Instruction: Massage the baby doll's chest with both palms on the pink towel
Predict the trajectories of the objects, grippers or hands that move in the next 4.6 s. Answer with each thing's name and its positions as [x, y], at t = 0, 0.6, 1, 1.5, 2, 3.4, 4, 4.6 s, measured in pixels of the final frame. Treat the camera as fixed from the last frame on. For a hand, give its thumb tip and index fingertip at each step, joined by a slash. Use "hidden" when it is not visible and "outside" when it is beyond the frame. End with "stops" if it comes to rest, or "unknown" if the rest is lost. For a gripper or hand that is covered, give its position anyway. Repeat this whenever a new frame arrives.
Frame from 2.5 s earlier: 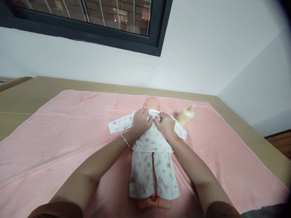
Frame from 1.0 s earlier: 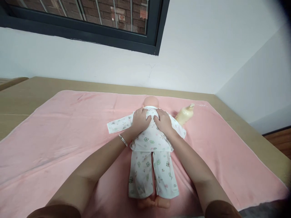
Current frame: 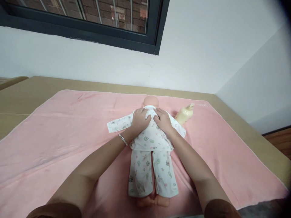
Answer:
left hand: [149, 115]/[149, 111] [149, 115]/[151, 111] [149, 115]/[150, 111] [148, 115]/[149, 113] [149, 115]/[149, 115] [148, 113]/[149, 109] [149, 113]/[149, 109] [180, 114]/[186, 121]
right hand: [156, 116]/[153, 110] [157, 116]/[153, 110] [156, 116]/[154, 110] [156, 116]/[155, 111] [156, 116]/[155, 112] [153, 118]/[151, 110] [153, 120]/[152, 111] [193, 110]/[194, 98]

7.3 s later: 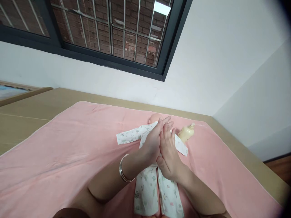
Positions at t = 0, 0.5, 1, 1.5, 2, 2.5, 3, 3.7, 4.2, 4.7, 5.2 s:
right hand: [158, 160]/[163, 132] [171, 168]/[175, 135] [155, 158]/[168, 135] [159, 129]/[158, 120] [159, 129]/[159, 124] [158, 130]/[159, 124] [160, 129]/[161, 127] [161, 129]/[159, 126] [161, 130]/[160, 125] [161, 130]/[160, 128] [161, 130]/[159, 125]

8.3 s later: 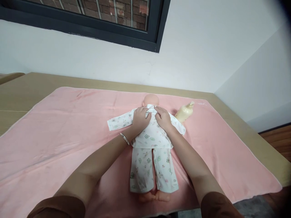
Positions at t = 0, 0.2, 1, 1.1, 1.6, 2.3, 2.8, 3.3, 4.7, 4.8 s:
right hand: [158, 114]/[153, 108] [158, 114]/[155, 111] [157, 114]/[154, 108] [157, 114]/[153, 107] [156, 113]/[155, 109] [158, 113]/[157, 113] [158, 113]/[157, 112] [157, 113]/[155, 110] [157, 113]/[154, 107] [157, 113]/[154, 107]

